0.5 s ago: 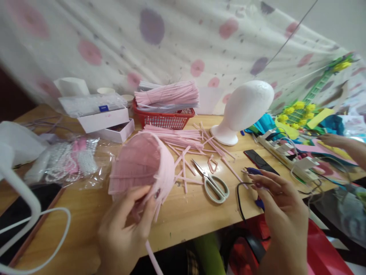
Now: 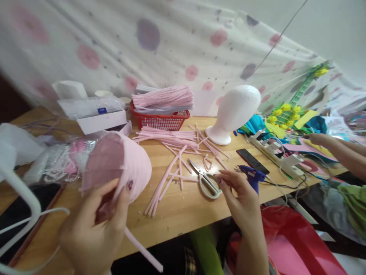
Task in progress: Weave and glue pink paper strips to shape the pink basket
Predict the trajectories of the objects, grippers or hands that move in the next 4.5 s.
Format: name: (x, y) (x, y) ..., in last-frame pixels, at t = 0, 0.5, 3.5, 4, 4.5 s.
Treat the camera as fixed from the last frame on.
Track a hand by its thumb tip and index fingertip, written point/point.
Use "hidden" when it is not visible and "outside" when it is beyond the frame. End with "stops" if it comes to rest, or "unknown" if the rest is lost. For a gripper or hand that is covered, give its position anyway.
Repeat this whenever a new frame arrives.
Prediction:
pink woven basket: (116, 170) (127, 174) (132, 175) stops
left hand: (128, 189)/(127, 186) (151, 195)/(156, 197) unknown
right hand: (221, 179)/(221, 173) (276, 188)/(287, 178) (190, 232)/(189, 195) (224, 185)/(223, 167) (210, 190)/(219, 160)

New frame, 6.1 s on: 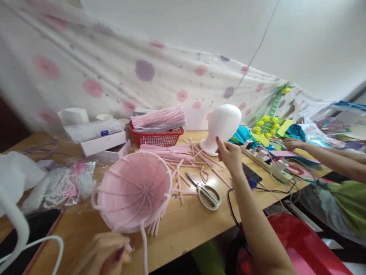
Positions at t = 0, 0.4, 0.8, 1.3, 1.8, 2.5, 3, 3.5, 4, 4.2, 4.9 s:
pink woven basket: (135, 191) (135, 191) (135, 191) (135, 191) (136, 188) (142, 189) stops
short pink strip: hidden hidden (201, 144) (199, 173) (181, 212) (187, 190) (191, 191) (186, 187) (183, 178) (183, 181) (181, 189)
right hand: (214, 138)/(214, 153) (187, 144)/(192, 142) (197, 140)/(200, 139) (202, 177)/(196, 169) (179, 214)/(178, 217) (189, 190)/(190, 196) (186, 190)/(188, 196) (189, 186)/(187, 190) (189, 179)/(187, 182) (190, 179)/(185, 181) (187, 188)/(188, 191)

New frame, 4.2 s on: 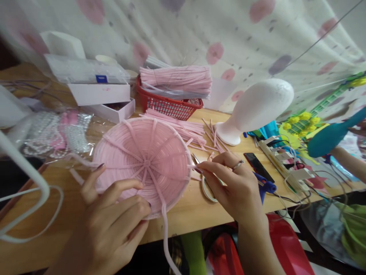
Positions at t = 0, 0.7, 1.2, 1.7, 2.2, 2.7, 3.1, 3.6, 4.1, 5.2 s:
short pink strip: (194, 167) (190, 178) (192, 176) (191, 170) (190, 169) (190, 180) (184, 194) (190, 180) (186, 188) (188, 182)
left hand: (143, 205)/(148, 215) (145, 204)/(149, 215) (144, 206)/(148, 218) (144, 207)/(148, 217) (141, 207)/(147, 217) (141, 207)/(146, 220) stops
right hand: (204, 167)/(197, 168) (200, 181)/(197, 181) (200, 173)/(200, 181) (204, 171)/(199, 176) (206, 169)/(200, 175) (197, 182)/(197, 193) (191, 191)/(190, 204) (196, 180)/(193, 193) (184, 190)/(188, 210) (196, 183)/(197, 197)

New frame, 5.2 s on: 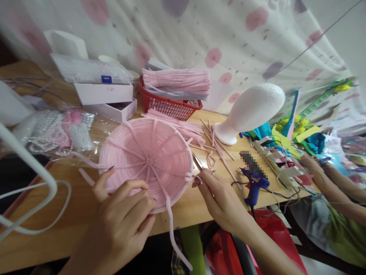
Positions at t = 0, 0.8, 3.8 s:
short pink strip: (191, 178) (189, 171) hidden
left hand: (148, 201)/(153, 213) (148, 200)/(153, 214) (145, 191)/(150, 199)
right hand: (198, 179)/(200, 192) (198, 171)/(194, 179) (255, 163)/(251, 144)

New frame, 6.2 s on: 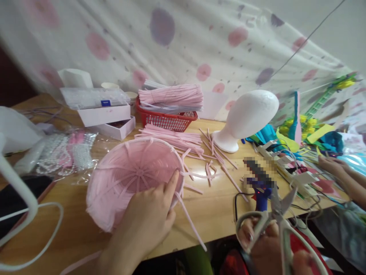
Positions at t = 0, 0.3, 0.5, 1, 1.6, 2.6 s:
pink woven basket: (135, 182) (131, 183) (130, 183) (131, 184) (131, 184) (131, 165)
white-handled scissors: hidden (197, 223) (192, 216) (190, 218) (189, 215) (197, 196)
left hand: (162, 202)/(177, 172) (161, 203)/(177, 172) (160, 204)/(177, 175) (160, 205)/(178, 175) (161, 204)/(179, 173) (140, 198)/(164, 171)

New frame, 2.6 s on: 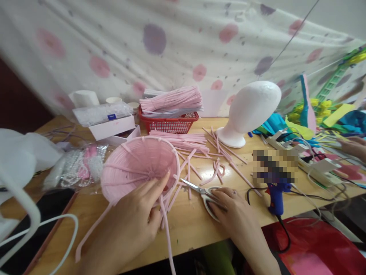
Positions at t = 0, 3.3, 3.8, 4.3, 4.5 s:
pink woven basket: (140, 171) (144, 182) (139, 196) (147, 177) (146, 174)
blue hot glue gun: (277, 194) (277, 194) (271, 200) (263, 207) (258, 211)
left hand: (152, 201)/(171, 173) (98, 199)/(107, 186) (174, 227)/(168, 202) (171, 207)/(174, 192) (176, 203)/(180, 191)

